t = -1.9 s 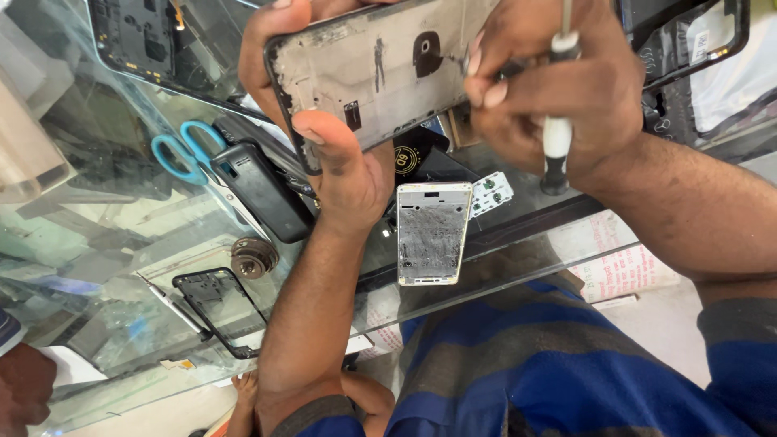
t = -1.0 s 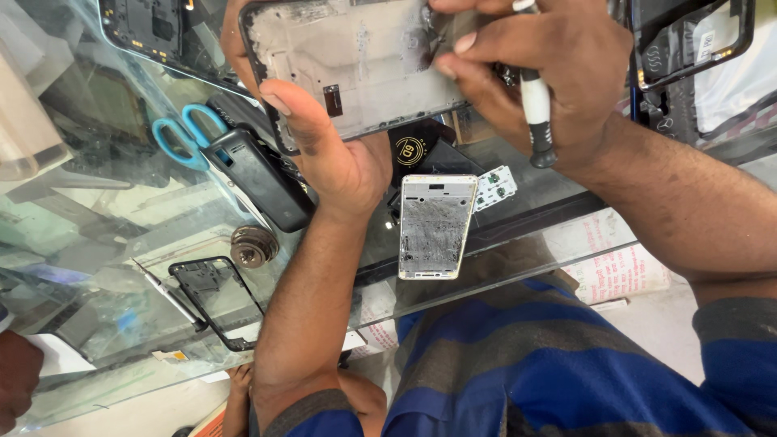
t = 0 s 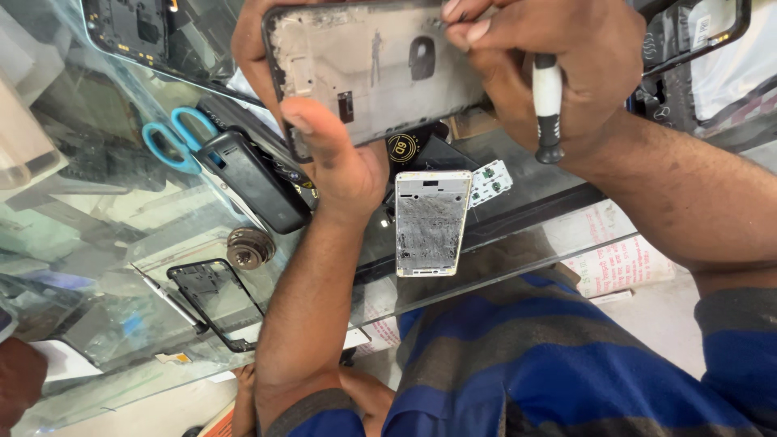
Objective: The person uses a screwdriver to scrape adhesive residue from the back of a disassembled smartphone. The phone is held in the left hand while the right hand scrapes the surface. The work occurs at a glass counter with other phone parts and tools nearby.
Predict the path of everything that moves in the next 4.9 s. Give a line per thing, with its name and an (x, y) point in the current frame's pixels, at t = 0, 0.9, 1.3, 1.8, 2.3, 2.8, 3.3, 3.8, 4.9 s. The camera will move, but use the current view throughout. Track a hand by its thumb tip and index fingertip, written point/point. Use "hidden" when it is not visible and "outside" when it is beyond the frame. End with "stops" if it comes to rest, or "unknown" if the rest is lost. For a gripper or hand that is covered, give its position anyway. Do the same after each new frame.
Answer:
gray phone chassis with black rim: (388, 70) (375, 89) (368, 97) (341, 51) (376, 63) (368, 44) (359, 52) (350, 60) (361, 52)
white and black screwdriver: (546, 58) outside (507, 45) (521, 15) (503, 38) (519, 106) (497, 104) (477, 102) (512, 62)
small black adhesive patch: (421, 57) (410, 83) (402, 95) (400, 71) (412, 93) hidden hidden hidden (397, 90)
left hand: (293, 131)/(296, 30) (244, 141)/(301, 18) (203, 183)/(314, 34) (290, 151)/outside (333, 173)/outside (367, 92)/(402, 67) (371, 38)/outside (337, 104)/(391, 27) (291, 125)/(401, 0)
right hand: (479, 28)/(482, 32) outside (436, 84)/(456, 37) (422, 67)/(466, 21) (405, 114)/(459, 33) (458, 81)/(452, 78) (463, 66)/(462, 57) (406, 112)/(419, 113) (397, 101)/(424, 63)

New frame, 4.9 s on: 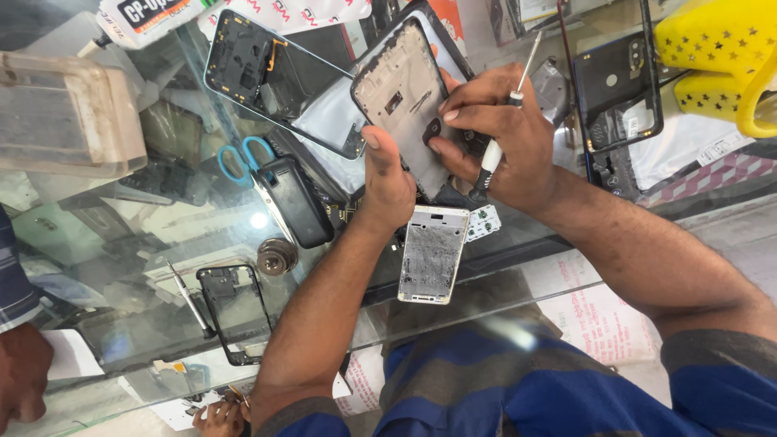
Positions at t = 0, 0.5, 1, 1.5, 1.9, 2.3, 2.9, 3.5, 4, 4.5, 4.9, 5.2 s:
white and black screwdriver: (506, 121) (506, 136) (502, 147) (503, 136) (509, 142) (505, 137) (494, 147) (499, 144) (493, 146) (499, 142) (512, 122) (505, 132)
left hand: (362, 140)/(436, 84) (343, 133)/(417, 69) (359, 146)/(421, 67) (362, 152)/(414, 70) (365, 152)/(418, 62) (357, 147)/(411, 64) (367, 152)/(414, 65) (354, 151)/(401, 64) (378, 156)/(420, 75) (385, 157)/(429, 78) (381, 154)/(428, 79) (367, 154)/(411, 68)
right hand: (428, 141)/(455, 114) (430, 158)/(453, 135) (437, 159)/(453, 148) (446, 141)/(463, 137) (437, 144)/(463, 138) (443, 147)/(460, 132) (439, 152)/(458, 150) (435, 151)/(451, 144) (438, 146)/(457, 149) (441, 140)/(466, 142) (448, 129)/(472, 128) (432, 145)/(462, 132)

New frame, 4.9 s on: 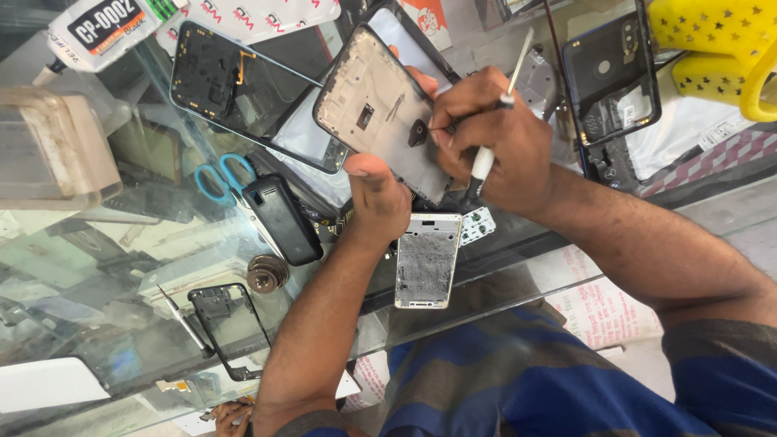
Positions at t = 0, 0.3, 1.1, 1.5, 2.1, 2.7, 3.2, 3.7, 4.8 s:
gray phone chassis with black rim: (387, 117) (378, 117) (390, 117) (391, 118) (385, 119) (395, 115) (384, 119) (390, 120) (362, 125)
white and black screwdriver: (497, 126) (490, 139) (486, 139) (501, 117) (515, 99) (510, 128) (504, 115) (498, 126) (532, 77)
small black adhesive patch: (418, 132) (411, 134) (417, 132) (425, 126) (433, 122) (425, 132) (424, 128) (416, 137) hidden
left hand: (355, 176)/(403, 80) (340, 177)/(384, 69) (360, 184)/(390, 72) (373, 176)/(378, 77) (381, 176)/(356, 156) (393, 177)/(369, 113) (335, 168)/(388, 71) (380, 164)/(358, 107) (291, 149)/(376, 69)
right hand: (428, 135)/(453, 138) (412, 156)/(441, 143) (417, 146)/(445, 148) (431, 128)/(458, 125) (444, 117)/(478, 109) (435, 132)/(464, 142) (421, 141)/(456, 116) (426, 130)/(450, 136) (473, 65)/(488, 48)

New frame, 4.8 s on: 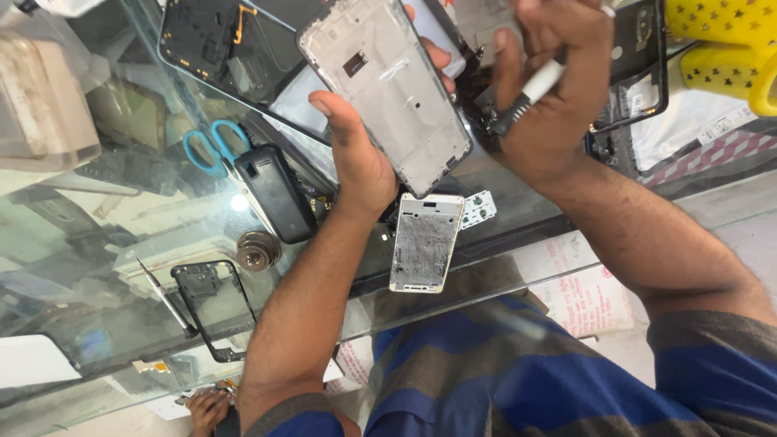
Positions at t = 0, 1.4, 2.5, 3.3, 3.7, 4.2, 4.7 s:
gray phone chassis with black rim: (384, 91) (392, 93) (418, 101) (417, 99) (418, 101) (414, 94) (434, 105)
white and black screwdriver: (571, 51) (553, 131) (554, 99) (559, 107) (561, 104) (572, 89) (591, 104)
left hand: (308, 109)/(402, 31) (316, 129)/(414, 36) (371, 168)/(442, 72) (368, 162)/(444, 71) (365, 159)/(445, 67) (354, 140)/(432, 60) (406, 118)/(423, 78)
right hand: (506, 35)/(528, 16) (486, 115)/(503, 112) (439, 145)/(510, 84) (437, 141)/(513, 91) (452, 125)/(511, 89) (477, 119)/(532, 64) (494, 100)/(542, 85)

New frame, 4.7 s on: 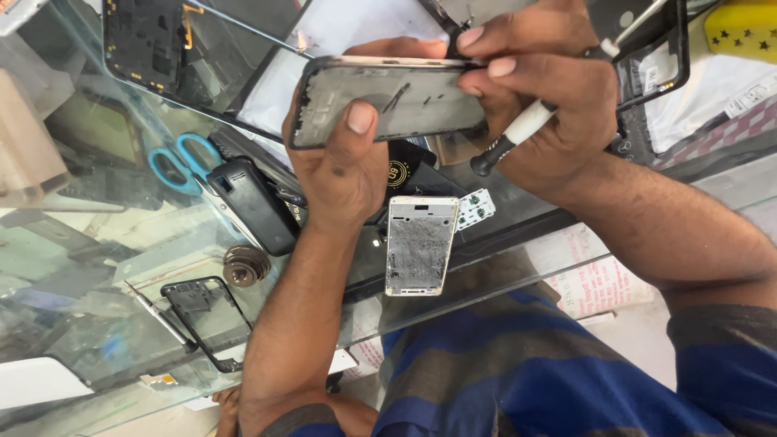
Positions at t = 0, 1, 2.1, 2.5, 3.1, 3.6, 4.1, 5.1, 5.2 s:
gray phone chassis with black rim: (395, 101) (468, 71) (435, 61) (433, 64) (434, 66) (438, 67) (434, 71) (433, 68) (432, 65)
white and black screwdriver: (568, 85) (627, 35) (553, 74) (550, 82) (551, 80) (548, 71) (554, 61) stops
left hand: (362, 120)/(383, 69) (372, 119)/(419, 95) (428, 148)/(442, 98) (430, 154)/(448, 126) (430, 159)/(444, 137) (432, 152)/(446, 127) (429, 150)/(443, 124) (426, 144)/(437, 108) (429, 145)/(439, 107)
right hand: (463, 87)/(510, 68) (519, 30)/outside (449, 107)/(521, 28) (458, 108)/(513, 40) (456, 108)/(516, 36) (459, 106)/(510, 35) (458, 100)/(528, 25) (460, 108)/(525, 26) (461, 104)/(519, 30)

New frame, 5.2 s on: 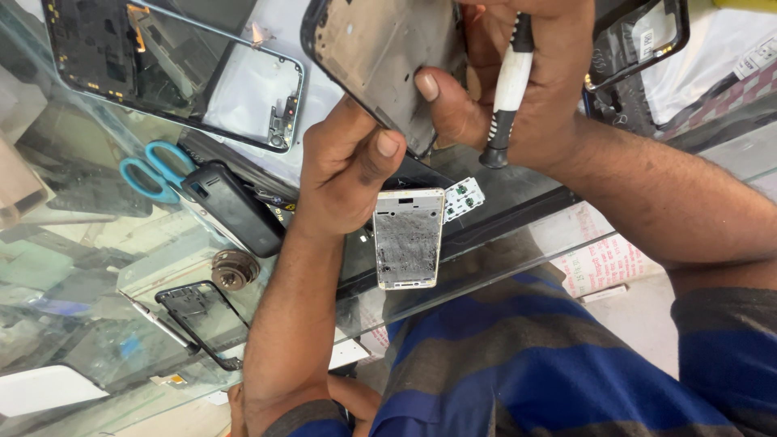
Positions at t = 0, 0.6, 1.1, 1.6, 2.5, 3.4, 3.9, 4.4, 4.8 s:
gray phone chassis with black rim: (388, 51) (381, 54) (382, 38) (368, 34) (213, 9) (297, 74) (303, 19) (266, 15) (282, 41)
white and black screwdriver: (523, 32) (523, 32) (525, 39) (545, 21) outside (518, 43) outside (460, 18) (459, 61)
left hand: (395, 143)/(408, 95) (387, 143)/(404, 96) (387, 148)/(409, 101) (366, 139)/(394, 91) (223, 169)/(268, 0) (281, 181)/(346, 29) (265, 133)/outside (260, 150)/outside (268, 137)/(294, 55)
right hand: (429, 91)/(477, 3) (444, 73)/(471, 3) (445, 74)/outside (463, 41)/outside (498, 1)/outside (435, 67)/(446, 32) (407, 41)/outside (402, 41)/outside (380, 81)/(397, 30)

